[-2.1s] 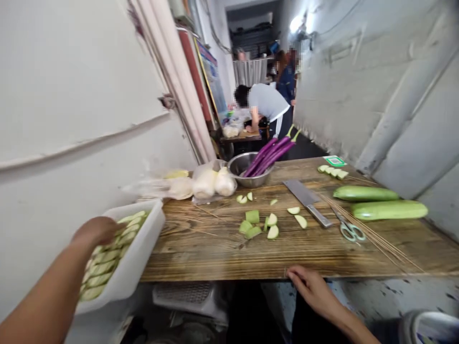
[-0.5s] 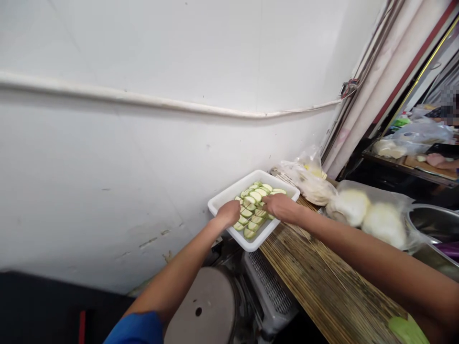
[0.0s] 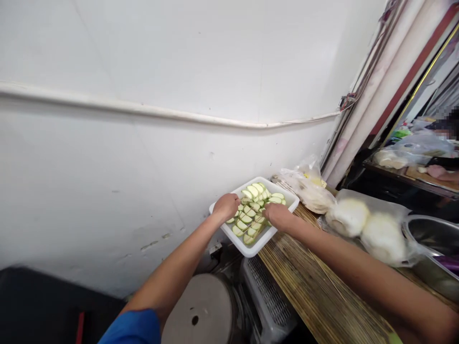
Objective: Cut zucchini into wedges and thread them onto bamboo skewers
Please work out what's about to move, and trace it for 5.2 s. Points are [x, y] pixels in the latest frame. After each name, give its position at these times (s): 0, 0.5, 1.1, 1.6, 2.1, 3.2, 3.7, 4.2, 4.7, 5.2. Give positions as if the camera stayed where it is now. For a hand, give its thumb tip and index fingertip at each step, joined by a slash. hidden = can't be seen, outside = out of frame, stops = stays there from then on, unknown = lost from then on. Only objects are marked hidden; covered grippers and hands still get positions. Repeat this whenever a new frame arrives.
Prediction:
skewer full of zucchini wedges: [252, 192] [250, 189] [245, 185] [241, 200] [235, 207] hidden hidden hidden hidden hidden
left hand: [237, 202]/[239, 206] [243, 210]/[242, 212] [244, 236]/[239, 222] [226, 251]/[222, 236] [231, 257]/[230, 242] outside outside outside outside outside
right hand: [268, 217]/[267, 221] [235, 198]/[235, 205] [270, 189]/[273, 196] [256, 194]/[259, 197] [249, 194]/[254, 194] unknown

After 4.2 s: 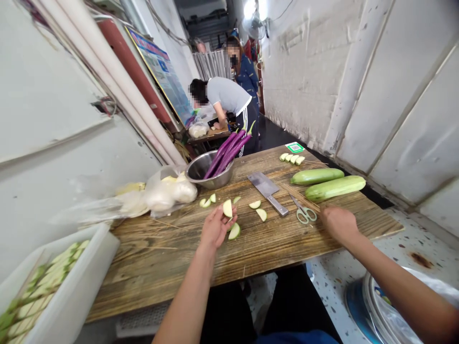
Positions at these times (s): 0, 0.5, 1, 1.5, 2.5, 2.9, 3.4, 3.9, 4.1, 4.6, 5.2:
bamboo skewer: [305, 201] [257, 248] [260, 242] [253, 271] [247, 288] [246, 288] [247, 289] [247, 291] [248, 291] [247, 294] [251, 294]
zucchini wedge: [227, 207] [220, 230] [209, 236] [215, 242] [212, 245] [212, 245] [213, 245] [215, 245] [216, 244] [219, 243] [223, 243]
left hand: [224, 207]/[228, 204] [220, 225]/[224, 221] [211, 235]/[211, 230] [212, 238]/[216, 234] [210, 240]/[214, 236] [209, 240]/[214, 236] [210, 240]/[214, 237] [213, 240]/[216, 237] [214, 239]/[217, 236] [217, 239]/[220, 237] [219, 240]/[223, 237]
right hand: [327, 214]/[326, 220] [266, 256]/[267, 259] [269, 250]/[260, 245] [243, 260]/[242, 254] [239, 284]/[233, 275] [239, 283]/[232, 275] [239, 284]/[231, 276] [239, 283]/[231, 275] [239, 283]/[231, 274] [237, 281]/[228, 273] [237, 272]/[228, 266]

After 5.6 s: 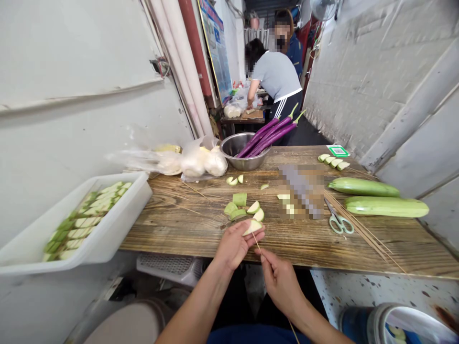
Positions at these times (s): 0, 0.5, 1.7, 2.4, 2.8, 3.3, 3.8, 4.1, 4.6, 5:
bamboo skewer: [274, 284] [274, 286] [278, 275] [281, 268] [288, 266] [298, 269] [287, 273] stops
zucchini wedge: [253, 226] [255, 229] [268, 236] [271, 236] [280, 236] [288, 240] [275, 246] stops
zucchini wedge: [259, 215] [259, 215] [259, 215] [259, 215] [259, 215] [264, 211] [252, 207] [251, 207] [252, 210] [252, 212]
left hand: [251, 222]/[256, 221] [253, 225]/[257, 224] [267, 229]/[270, 228] [271, 230]/[273, 230] [267, 226]/[268, 222] [268, 211]/[266, 213] [252, 202]/[259, 207] [252, 204]/[259, 207] stops
right hand: [262, 256]/[251, 250] [262, 256]/[252, 249] [267, 245]/[263, 257] [270, 247]/[267, 259] [280, 244]/[275, 254] [289, 248]/[283, 257] [278, 256]/[273, 267] [274, 256]/[270, 267] stops

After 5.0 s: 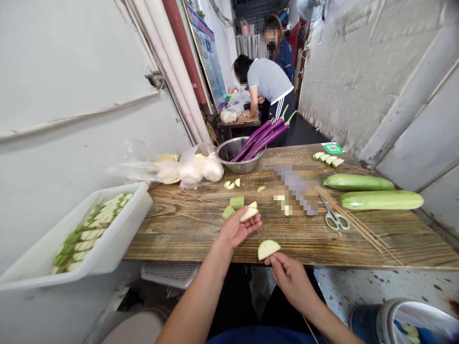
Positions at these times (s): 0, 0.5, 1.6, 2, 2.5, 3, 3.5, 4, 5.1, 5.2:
bamboo skewer: [282, 275] [282, 277] [280, 275] [280, 276] [278, 276] [278, 277] [277, 277] [278, 279] [291, 267] [294, 265]
zucchini wedge: [268, 248] [269, 250] [268, 250] [268, 250] [267, 249] [268, 251] [268, 252] [267, 253] [281, 236] [284, 234]
zucchini wedge: [249, 214] [249, 215] [251, 215] [252, 217] [254, 220] [256, 223] [255, 226] [257, 227] [276, 223] [280, 221]
left hand: [248, 209]/[254, 211] [248, 209]/[255, 211] [251, 209]/[256, 207] [252, 212]/[257, 210] [255, 215]/[259, 214] [257, 218]/[261, 217] [257, 220]/[262, 218] [259, 222]/[263, 219] [256, 218]/[256, 208] [256, 215]/[260, 205]
right hand: [270, 259]/[266, 268] [271, 260]/[266, 270] [269, 259]/[265, 269] [269, 259]/[265, 269] [268, 258]/[262, 267] [268, 258]/[263, 268] [268, 260]/[263, 271] [269, 261]/[263, 272] [283, 246]/[276, 250] [287, 244]/[281, 247]

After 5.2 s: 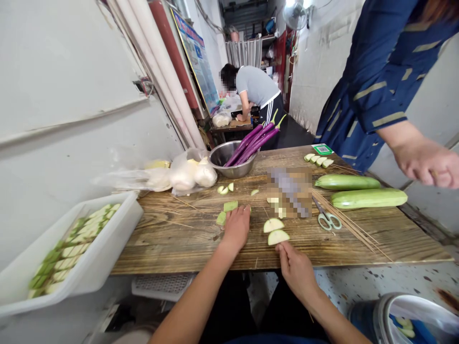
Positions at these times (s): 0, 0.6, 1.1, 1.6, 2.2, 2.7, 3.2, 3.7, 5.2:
bamboo skewer: [289, 269] [282, 265] [276, 267] [273, 273] [274, 274] [275, 278] [274, 279] [274, 279] [272, 263]
zucchini wedge: [278, 237] [271, 240] [264, 243] [259, 248] [260, 249] [261, 250] [261, 251] [261, 251] [263, 234]
zucchini wedge: [273, 225] [264, 228] [257, 230] [252, 236] [252, 237] [253, 238] [254, 238] [254, 238] [254, 221]
zucchini wedge: [247, 209] [244, 201] [234, 206] [235, 215] [237, 217] [241, 221] [244, 224] [246, 225] [248, 210]
left hand: [250, 220]/[253, 210] [241, 200]/[245, 200] [235, 209]/[234, 207] [235, 209]/[236, 210] [237, 210]/[238, 211] [241, 213]/[242, 215] [244, 217]/[244, 217] [246, 218]/[247, 219] [262, 230]/[265, 230]
right hand: [281, 248]/[276, 251] [275, 250]/[269, 256] [267, 252]/[262, 261] [263, 257]/[258, 266] [263, 257]/[259, 268] [264, 259]/[259, 270] [264, 258]/[258, 268] [264, 258]/[258, 268] [265, 252]/[261, 261]

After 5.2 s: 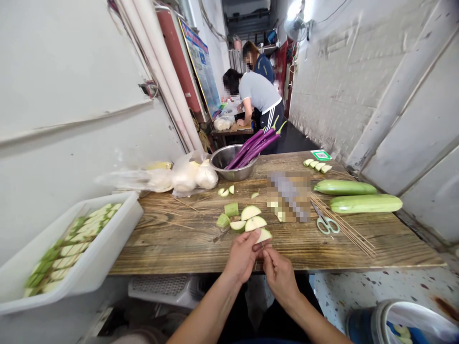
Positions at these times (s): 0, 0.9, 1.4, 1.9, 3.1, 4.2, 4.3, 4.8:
bamboo skewer: [272, 265] [270, 269] [273, 267] [272, 275] [299, 262] [288, 268] [284, 274] [278, 280]
zucchini wedge: [263, 236] [261, 248] [263, 246] [262, 252] [290, 238] [278, 248] [273, 253] [268, 262]
zucchini wedge: [255, 224] [253, 228] [259, 232] [256, 239] [284, 226] [272, 236] [266, 242] [260, 249]
zucchini wedge: [250, 212] [246, 217] [248, 215] [248, 222] [279, 216] [265, 225] [259, 231] [253, 238]
left hand: [263, 232]/[265, 232] [253, 222]/[252, 221] [255, 222]/[257, 222] [245, 217]/[248, 216] [244, 222]/[240, 221] [240, 216]/[239, 212] [242, 218]/[241, 214] [238, 216]/[242, 217]
right hand: [266, 253]/[262, 263] [265, 258]/[261, 267] [266, 256]/[262, 265] [266, 263]/[262, 271] [291, 248]/[288, 255] [281, 259]/[277, 262] [277, 264]/[273, 269] [273, 272]/[270, 280]

